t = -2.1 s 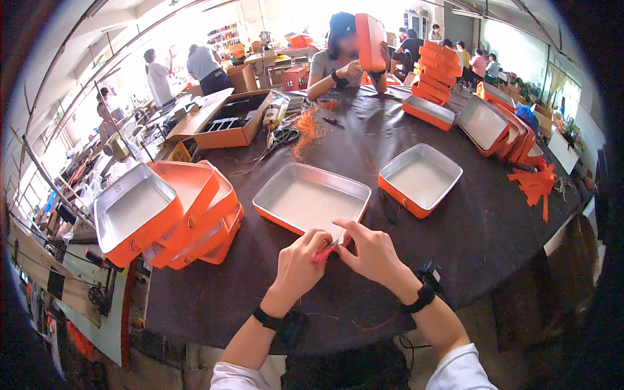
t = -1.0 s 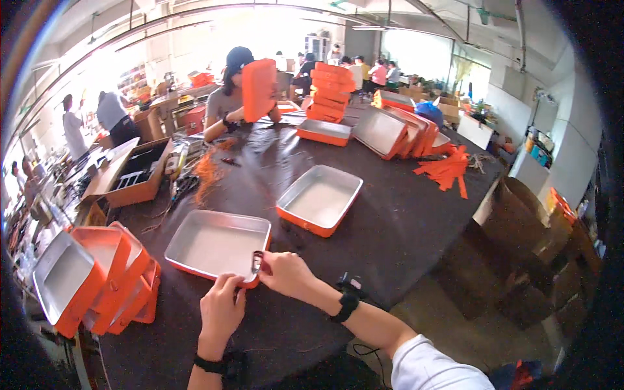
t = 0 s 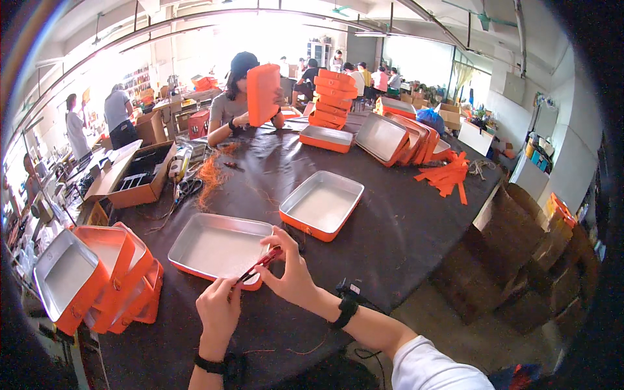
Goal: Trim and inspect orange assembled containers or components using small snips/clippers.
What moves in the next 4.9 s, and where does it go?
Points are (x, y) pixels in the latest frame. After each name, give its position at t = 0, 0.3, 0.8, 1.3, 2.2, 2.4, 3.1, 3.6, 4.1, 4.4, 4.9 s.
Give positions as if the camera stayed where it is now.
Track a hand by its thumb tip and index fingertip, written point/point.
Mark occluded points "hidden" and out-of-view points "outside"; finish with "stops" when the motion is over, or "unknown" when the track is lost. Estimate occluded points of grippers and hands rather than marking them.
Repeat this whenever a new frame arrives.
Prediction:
red-handled thread snips: (259, 264) (248, 283) (283, 254) (311, 230) (298, 249) (268, 275) (283, 241) (259, 268) (259, 272) stops
orange tray with silver lining: (221, 250) (221, 250) (224, 247) (225, 244) (166, 255) stops
orange tray with silver lining: (322, 205) (322, 205) (322, 205) (322, 205) (237, 243) (220, 241) (218, 241) (218, 239) stops
left hand: (239, 285)/(236, 281) (240, 286)/(237, 284) (247, 294)/(243, 279) (254, 305)/(241, 271) (234, 285)/(193, 262) (240, 288)/(228, 268) (226, 285)/(216, 281) (232, 285)/(228, 281) stops
right hand: (257, 266)/(263, 236) (252, 286)/(245, 272) (309, 218)/(311, 216) (310, 230)/(318, 231) (277, 247)/(284, 248) (256, 276)/(260, 270) (275, 246)/(280, 228) (259, 275)/(252, 257) (259, 280)/(256, 263) stops

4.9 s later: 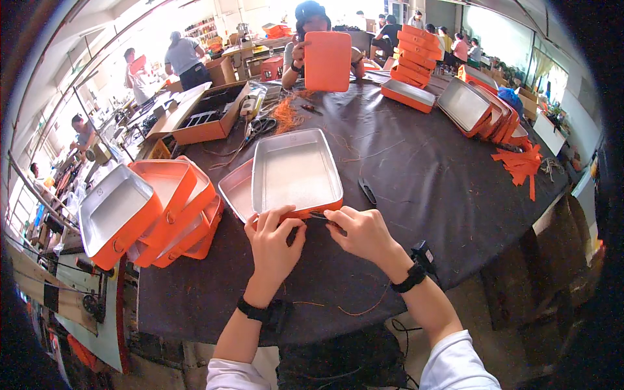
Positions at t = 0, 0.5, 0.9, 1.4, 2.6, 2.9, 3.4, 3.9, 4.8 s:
red-handled thread snips: (328, 221) (321, 218) (323, 216) (327, 214) (357, 196) (358, 192) (361, 191) (364, 191) (346, 200)
left hand: (301, 229)/(299, 225) (303, 229)/(301, 225) (305, 229)/(304, 225) (311, 231)/(310, 228) (296, 227)/(284, 202) (312, 232)/(301, 209) (264, 224)/(259, 205) (275, 229)/(274, 208) (282, 225)/(281, 214)
right hand: (329, 226)/(328, 214) (328, 226)/(328, 216) (330, 224)/(329, 215) (331, 223)/(332, 214) (349, 202)/(357, 189) (353, 196)/(362, 185) (353, 196)/(363, 183) (355, 195)/(365, 182) (340, 208)/(346, 192)

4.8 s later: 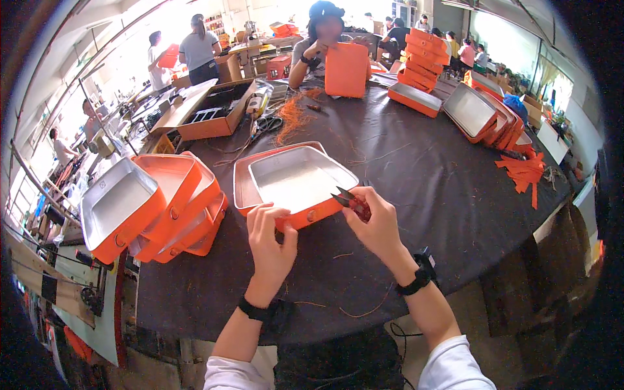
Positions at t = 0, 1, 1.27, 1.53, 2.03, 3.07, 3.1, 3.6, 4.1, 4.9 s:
red-handled thread snips: (351, 202) (335, 216) (335, 217) (333, 215) (338, 216) (341, 210) (341, 209) (374, 197) (377, 183) (337, 213)
orange tray with silver lining: (302, 184) (304, 184) (305, 184) (304, 183) (305, 184) (305, 182) (304, 181) (273, 164) (268, 168) (269, 168)
left hand: (287, 224)/(286, 213) (286, 226)/(286, 223) (285, 227)/(286, 224) (284, 227)/(285, 226) (281, 226)/(282, 224) (281, 219)/(282, 219) (280, 220)/(281, 220) (269, 217)/(269, 220) (276, 219)/(276, 217) (296, 220)/(295, 222)
right hand: (345, 210)/(352, 193) (334, 222)/(339, 209) (333, 222)/(337, 211) (333, 221)/(337, 211) (336, 220)/(340, 209) (337, 216)/(343, 204) (339, 214)/(344, 202) (361, 197)/(371, 181) (369, 187)/(380, 174) (339, 218)/(335, 203)

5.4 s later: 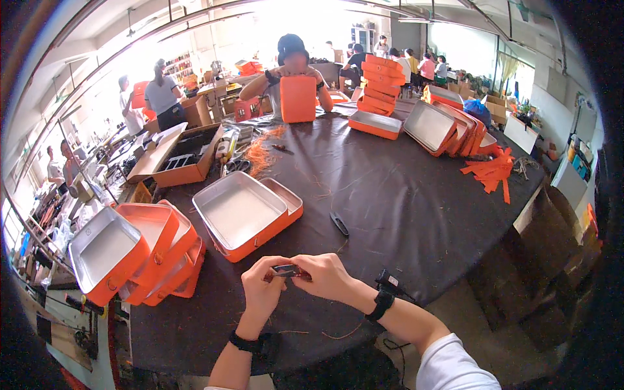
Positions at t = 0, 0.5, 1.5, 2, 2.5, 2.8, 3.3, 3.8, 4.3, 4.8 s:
red-handled thread snips: (290, 271) (291, 269) (300, 276) (349, 200) (444, 183) hidden hidden hidden (359, 247) (322, 223)
orange tray with silver lining: (429, 127) (429, 127) (429, 127) (429, 127) (429, 127) (429, 127) (429, 127) (426, 134) (380, 190) (322, 195)
orange tray with silver lining: hidden hidden hidden hidden hidden hidden hidden (414, 150) (379, 231) (307, 233)
left hand: (282, 270)/(285, 261) (290, 270)/(289, 261) (292, 273)/(291, 260) (326, 305)/(329, 285) (333, 323)/(339, 297) (328, 322)/(336, 300) (340, 317)/(340, 300) (340, 312)/(343, 292) (338, 302)/(340, 284) (330, 297)/(330, 279)
right hand: (293, 277)/(290, 262) (295, 276)/(294, 262) (302, 269)/(297, 260) (352, 200)/(352, 195) (443, 186)/(442, 178) (448, 179)/(445, 172) (439, 167)/(438, 165) (432, 170)/(430, 167) (363, 249)/(354, 241) (329, 224)/(324, 218)

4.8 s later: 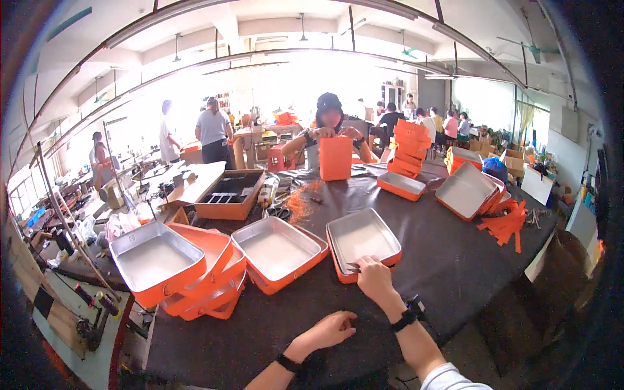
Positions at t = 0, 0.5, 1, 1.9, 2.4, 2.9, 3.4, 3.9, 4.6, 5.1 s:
red-handled thread snips: (355, 267) (377, 266) (367, 278) (367, 281) (386, 286) (360, 288) (344, 301) (346, 305) (363, 282) (353, 292)
orange tray with silver lining: (364, 241) (368, 238) (367, 242) (371, 241) (368, 240) (354, 245) (348, 247) stops
orange tray with silver lining: (343, 270) (343, 270) (343, 270) (353, 283) (359, 285) (387, 252) (386, 256) (386, 263) (388, 253) (388, 256)
left hand: (356, 331)/(357, 316) (351, 327)/(352, 313) (341, 310)/(342, 279) (332, 308)/(336, 280) (342, 316)/(336, 283) (340, 312)/(336, 286) (337, 306)/(335, 294) (336, 304)/(335, 296) (350, 310)/(350, 295) (348, 311)/(350, 297)
right hand: (362, 269)/(357, 263) (379, 265)/(374, 260) (371, 274)/(366, 264) (370, 273)/(367, 266) (375, 268)/(375, 265) (356, 285)/(353, 276) (345, 297)/(341, 283) (343, 303)/(339, 288) (357, 284)/(358, 274) (349, 290)/(350, 280)

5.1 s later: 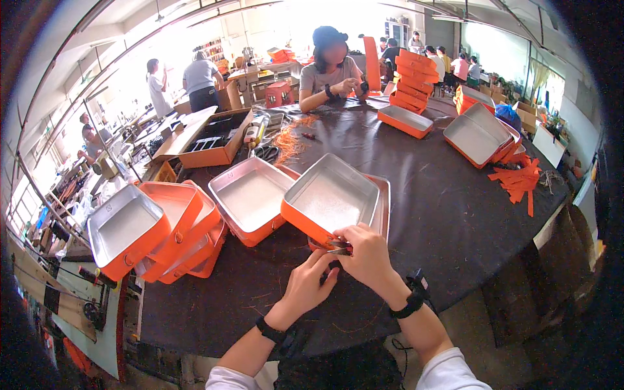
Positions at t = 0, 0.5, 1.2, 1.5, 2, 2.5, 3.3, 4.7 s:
red-handled thread snips: (340, 249) (380, 211) (348, 230) (333, 240) (331, 248) (339, 242) (347, 239) (358, 227)
orange tray with silver lining: (381, 207) (372, 237) (382, 206) stops
left hand: (335, 270)/(336, 254) (335, 268)/(339, 259) (316, 254)/(324, 251) (313, 253)/(318, 252) (313, 256)/(313, 256) (320, 257)/(319, 258) (311, 254)/(312, 256) (330, 274)/(325, 284)
right hand: (335, 246)/(336, 234) (366, 220)/(372, 201) (346, 238)/(346, 218) (344, 243)/(333, 227) (337, 255)/(327, 229) (343, 248)/(333, 227) (349, 246)/(348, 233) (346, 237)/(360, 222)

